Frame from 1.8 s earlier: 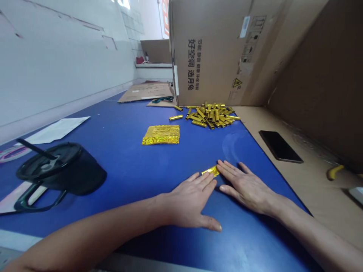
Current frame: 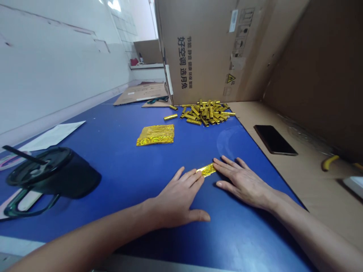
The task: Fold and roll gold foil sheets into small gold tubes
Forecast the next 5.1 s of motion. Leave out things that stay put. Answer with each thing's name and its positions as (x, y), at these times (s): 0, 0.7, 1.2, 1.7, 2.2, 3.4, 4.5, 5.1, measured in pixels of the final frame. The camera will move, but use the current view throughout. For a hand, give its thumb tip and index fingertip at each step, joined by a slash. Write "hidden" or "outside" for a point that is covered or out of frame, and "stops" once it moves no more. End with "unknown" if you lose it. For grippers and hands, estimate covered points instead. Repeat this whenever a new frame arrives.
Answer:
folded gold foil sheet: (206, 171) (205, 171) (207, 174) (207, 173) (211, 172) (212, 180) (213, 177) (214, 172)
left hand: (210, 221)/(206, 179) (210, 224)/(207, 178) (201, 191)/(204, 176) (198, 177)/(202, 176) (203, 166)/(205, 169) (203, 169)/(205, 176) (211, 169)/(207, 169) (209, 167)/(205, 166)
right hand: (218, 184)/(211, 165) (209, 191)/(207, 166) (220, 178)/(213, 177) (219, 176)/(213, 178) (221, 173)/(221, 179) (216, 180)/(224, 193) (219, 177)/(225, 188) (220, 177)/(224, 191)

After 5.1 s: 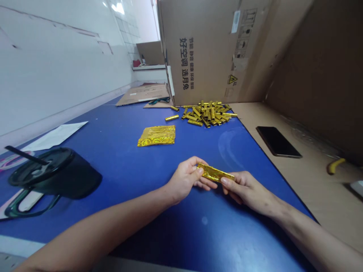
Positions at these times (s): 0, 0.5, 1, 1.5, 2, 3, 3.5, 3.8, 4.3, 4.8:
folded gold foil sheet: (216, 175) (214, 172) (212, 177) (210, 176) (211, 172) (213, 173) (207, 168) (211, 169) (214, 168) (210, 171)
left hand: (210, 169)/(206, 168) (197, 169)/(205, 170) (203, 176)/(206, 178) (203, 177)/(205, 177) (209, 191)/(210, 173) (218, 204)/(209, 179) (225, 214)/(220, 172) (212, 201)/(208, 168) (213, 199)/(207, 168) (214, 210)/(206, 173)
right hand: (221, 179)/(226, 195) (230, 175)/(219, 168) (229, 179)/(216, 173) (215, 196)/(210, 185) (215, 199)/(214, 175) (218, 188)/(218, 169) (215, 194)/(215, 170) (216, 191)/(216, 172) (222, 188)/(218, 168) (215, 194)/(214, 167)

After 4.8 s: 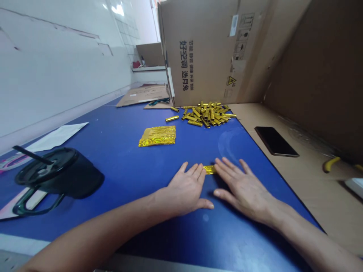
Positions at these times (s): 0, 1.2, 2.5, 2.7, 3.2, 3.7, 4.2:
folded gold foil sheet: (210, 169) (211, 175) (214, 174) (214, 174) (214, 174) (214, 190) (219, 186)
left hand: (214, 207)/(206, 172) (201, 177)/(202, 177) (203, 169)/(205, 175) (203, 167)/(204, 174) (204, 165)/(203, 172) (213, 182)/(213, 189) (214, 182)/(210, 190)
right hand: (216, 191)/(214, 166) (226, 179)/(216, 179) (224, 171)/(226, 184) (223, 173)/(227, 187) (224, 174)/(232, 189) (215, 188)/(222, 200) (219, 182)/(224, 196)

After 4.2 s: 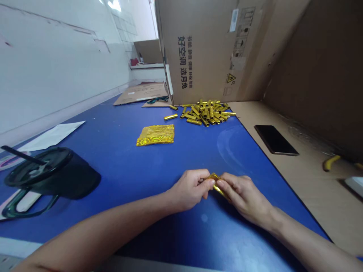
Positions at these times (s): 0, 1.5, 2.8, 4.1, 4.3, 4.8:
folded gold foil sheet: (218, 186) (221, 187) (223, 179) (213, 172) (212, 174) (208, 173)
left hand: (213, 182)/(209, 190) (214, 184)/(213, 190) (222, 196)/(221, 196) (205, 168)/(206, 172) (203, 166)/(202, 172) (199, 165)/(200, 171)
right hand: (218, 182)/(223, 196) (214, 194)/(218, 205) (219, 193)/(226, 208) (226, 174)/(218, 168) (225, 178)/(216, 170) (223, 183)/(215, 178)

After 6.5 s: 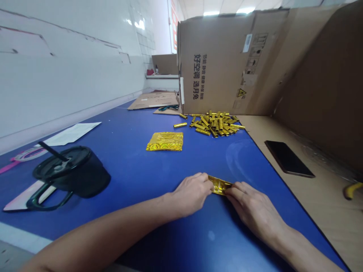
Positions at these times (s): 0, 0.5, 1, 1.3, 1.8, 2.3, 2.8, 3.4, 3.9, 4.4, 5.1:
folded gold foil sheet: (219, 186) (220, 188) (221, 188) (221, 188) (220, 188) (218, 185) (217, 184) (218, 185) (213, 191) (211, 178) (223, 185)
left hand: (210, 190)/(210, 193) (208, 188)/(210, 190) (209, 187)/(208, 188) (211, 196)/(213, 196) (216, 207)/(215, 201) (213, 199)/(214, 190) (210, 198)/(213, 186) (211, 193)/(214, 185) (206, 184)/(202, 180) (207, 177)/(205, 176) (222, 185)/(223, 191)
right hand: (230, 195)/(225, 198) (232, 192)/(231, 198) (234, 192)/(238, 201) (232, 191)/(237, 201) (232, 192)/(236, 198) (220, 215)/(217, 205) (214, 234)/(209, 208) (211, 253)/(206, 208) (221, 239)/(216, 220) (226, 211)/(220, 194) (234, 188)/(238, 204)

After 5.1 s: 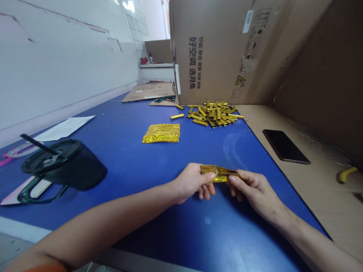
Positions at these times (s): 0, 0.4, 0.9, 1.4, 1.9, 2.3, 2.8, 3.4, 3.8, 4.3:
folded gold foil sheet: (218, 174) (220, 175) (222, 181) (218, 171) (215, 197) (220, 230) (221, 196) (217, 180) (216, 181) (214, 180)
left hand: (217, 173)/(219, 179) (220, 176)/(220, 180) (221, 182)/(218, 186) (214, 168)/(213, 171) (215, 175)/(217, 162) (227, 212)/(233, 170) (217, 186)/(223, 163) (209, 172)/(209, 171) (206, 176)/(209, 177) (207, 187)/(208, 179)
right hand: (229, 176)/(233, 191) (228, 178)/(232, 192) (223, 183)/(227, 197) (226, 178)/(225, 192) (220, 201)/(223, 210) (217, 197)/(226, 212) (226, 181)/(231, 190) (228, 172)/(238, 187) (226, 178)/(228, 180) (225, 189)/(221, 184)

